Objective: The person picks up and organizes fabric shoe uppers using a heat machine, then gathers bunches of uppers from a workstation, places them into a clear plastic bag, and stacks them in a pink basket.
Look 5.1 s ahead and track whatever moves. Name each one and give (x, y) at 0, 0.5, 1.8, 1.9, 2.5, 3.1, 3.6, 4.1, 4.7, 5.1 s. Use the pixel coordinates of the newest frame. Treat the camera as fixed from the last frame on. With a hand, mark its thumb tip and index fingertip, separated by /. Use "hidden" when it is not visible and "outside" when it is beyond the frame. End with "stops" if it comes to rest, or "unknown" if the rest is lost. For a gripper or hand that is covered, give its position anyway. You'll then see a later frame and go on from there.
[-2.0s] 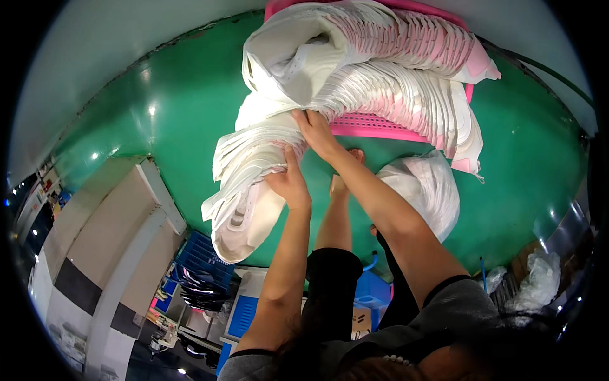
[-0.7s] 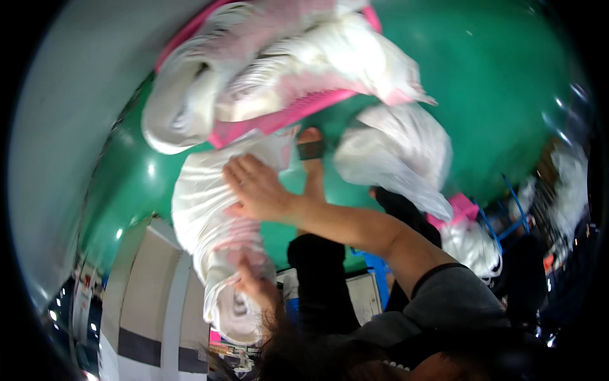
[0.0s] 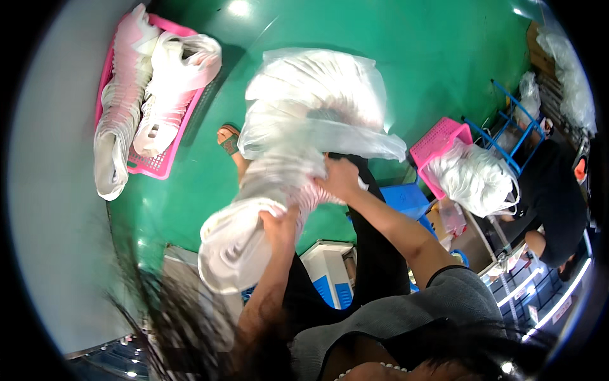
large stack of white and pink shoe uppers: (271, 195) (292, 149) (290, 130) (294, 126) (299, 125) (300, 113) (313, 68) (334, 55) (355, 58) (345, 64)
small stack of white shoe uppers: hidden hidden hidden hidden hidden hidden hidden hidden (198, 173) (153, 122)
clear plastic bag of shoe uppers: (319, 100) (319, 100) (328, 65) (330, 61) (329, 60) (327, 58) (352, 25) (379, 25) (382, 26) (383, 30)
left hand: (294, 205)/(274, 206) (296, 180)/(279, 170) (315, 133)/(300, 126) (313, 132)/(302, 128) (310, 142)/(302, 141) (307, 119)/(311, 115) (326, 73)/(321, 71) (337, 64)/(331, 65) (237, 153)/(227, 146) (215, 152)/(200, 146)
right hand: (313, 180)/(328, 169) (319, 133)/(331, 105) (354, 119)/(358, 99) (355, 119)/(358, 100) (360, 105)/(366, 90) (348, 87)/(357, 75) (383, 63)/(388, 54) (387, 107)/(396, 94) (386, 91)/(405, 78) (380, 93)/(402, 75)

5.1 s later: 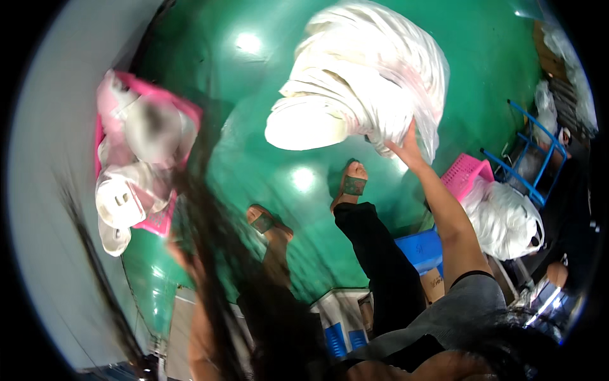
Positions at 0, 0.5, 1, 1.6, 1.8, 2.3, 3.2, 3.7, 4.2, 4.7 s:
large stack of white and pink shoe uppers: (341, 110) (338, 121) (337, 123) (353, 134) (358, 127) (357, 124) (399, 61) (400, 58) (405, 60) (436, 58)
clear plastic bag of shoe uppers: (381, 62) (377, 62) (368, 55) (370, 76) (371, 72) (371, 72) (395, 37) (398, 39) (405, 44) (452, 61)
left hand: (198, 229)/(183, 222) (377, 128)/(371, 118) (365, 126)/(342, 122) (354, 126)/(338, 128) (356, 124)/(347, 122) (354, 124)/(349, 121) (377, 49)/(373, 56) (379, 39)/(385, 51) (391, 37)/(392, 47) (438, 38)/(431, 47)
right hand: (384, 141)/(408, 114) (385, 140)/(397, 118) (355, 77)/(364, 60) (402, 144)/(412, 135) (395, 139)/(405, 129) (392, 133)/(398, 128) (439, 76)/(437, 64) (452, 98)/(455, 94) (442, 121)/(450, 115) (482, 143)/(478, 140)

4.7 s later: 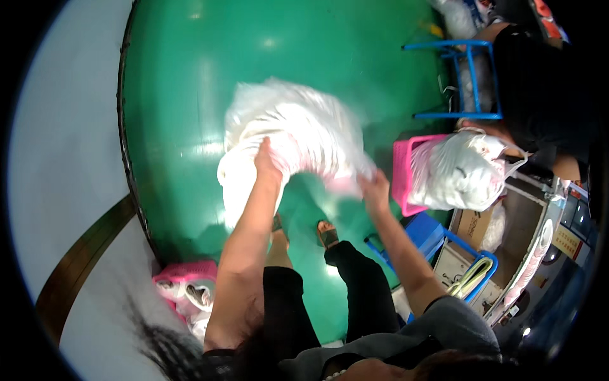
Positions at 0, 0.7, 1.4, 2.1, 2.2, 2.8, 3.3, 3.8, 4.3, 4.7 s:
large stack of white and pink shoe uppers: (281, 148) (305, 156) (341, 136) (334, 103) (334, 106) (304, 165) (263, 244) (281, 240) (264, 228) (266, 203)
clear plastic bag of shoe uppers: (300, 122) (328, 106) (325, 103) (322, 119) (321, 121) (338, 165) (263, 236) (277, 232) (264, 229) (258, 210)
left hand: (266, 138)/(274, 138) (347, 138)/(326, 143) (378, 130)/(363, 118) (367, 109)/(361, 103) (367, 108)/(361, 103) (311, 129)/(316, 134) (260, 224)/(265, 225) (265, 227)/(270, 226) (255, 197)/(259, 195) (246, 171)/(246, 173)
right hand: (359, 175)/(359, 169) (356, 141)/(343, 129) (297, 216)/(294, 214) (310, 163)/(311, 169) (315, 165)/(314, 165) (408, 257)/(402, 259) (379, 243)/(373, 246) (322, 252)/(332, 255) (298, 238)/(301, 229) (298, 182)/(292, 186)

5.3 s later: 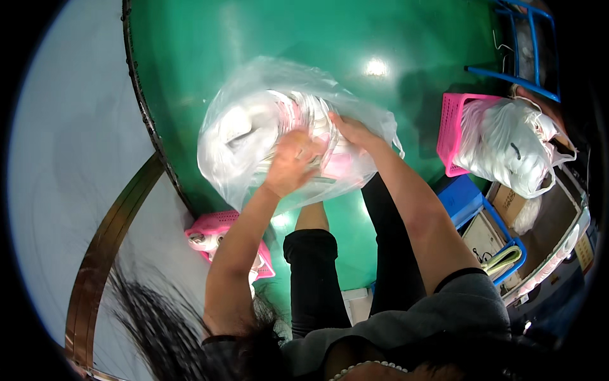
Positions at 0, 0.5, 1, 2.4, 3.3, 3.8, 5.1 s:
large stack of white and pink shoe uppers: (290, 124) (321, 136) (310, 121) (308, 127) (296, 168) (291, 150) (315, 141)
clear plastic bag of shoe uppers: (290, 133) (315, 149) (307, 135) (307, 143) (299, 176) (293, 163) (312, 161)
left hand: (314, 162)/(307, 134) (321, 190)/(316, 165) (316, 153)/(313, 144) (303, 146)/(285, 141) (310, 199)/(297, 186) (330, 187)/(329, 166) (304, 178)/(284, 167)
right hand: (333, 113)/(338, 117) (348, 152)/(360, 128) (343, 130)/(347, 112) (342, 131)/(347, 109) (338, 176)/(342, 140) (344, 184)/(342, 151) (354, 162)/(365, 162)

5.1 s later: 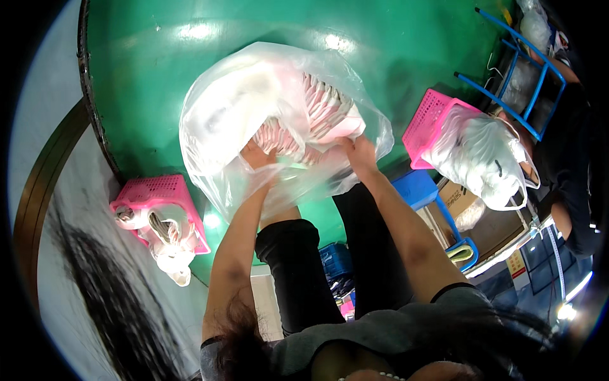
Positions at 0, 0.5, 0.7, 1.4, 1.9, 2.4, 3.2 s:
large stack of white and pink shoe uppers: (290, 103) (282, 95) (287, 102) (303, 103) (304, 96) stops
clear plastic bag of shoe uppers: (284, 126) (276, 122) (281, 122) (290, 120) (255, 113) (296, 121) (157, 338)
left hand: (268, 145)/(246, 128) (270, 149)/(259, 144) (272, 145)/(260, 145) (280, 152)/(273, 139) (250, 96)/(185, 66) (216, 192)/(167, 160) (179, 343)/(157, 350)
right hand: (336, 137)/(346, 139) (341, 113)/(347, 108) (352, 133)/(360, 122) (317, 146)/(314, 133) (313, 153)/(310, 134) (314, 154)/(310, 129) outside/(97, 208)

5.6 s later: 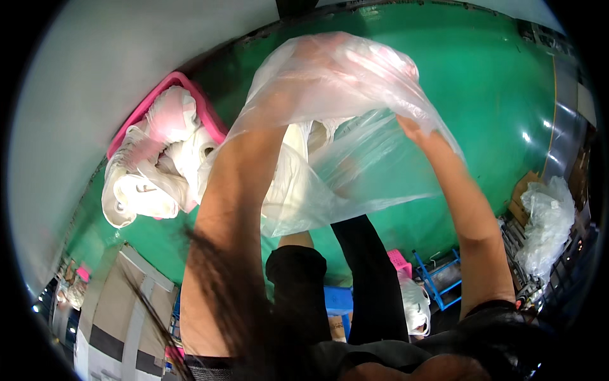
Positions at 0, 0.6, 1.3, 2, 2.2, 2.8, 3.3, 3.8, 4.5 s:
large stack of white and pink shoe uppers: (338, 71) (358, 76) (325, 81) (334, 104) (326, 92) (344, 115) stops
small stack of white shoe uppers: (150, 193) (150, 193) (150, 193) (150, 193) (150, 193) (150, 193) (150, 193) (158, 183) (113, 229)
clear plastic bag of shoe uppers: (338, 129) (352, 132) (329, 124) (340, 135) (320, 122) (333, 146) (331, 148) (315, 144) (315, 144)
left hand: (352, 61)/(355, 45) (378, 78)/(378, 62) (358, 46)/(352, 39) (320, 142)/(307, 123) (299, 118)/(283, 105) (310, 149)/(316, 130) (279, 242)/(276, 224) (204, 196)/(188, 188) (125, 195)/(118, 204)
right hand: (398, 86)/(385, 79) (379, 74)/(375, 60) (366, 104)/(371, 90) (339, 153)/(340, 154) (306, 147)/(303, 144) (334, 162)/(328, 151) (334, 159)/(331, 145) (195, 210)/(191, 196) (166, 157)/(161, 149)

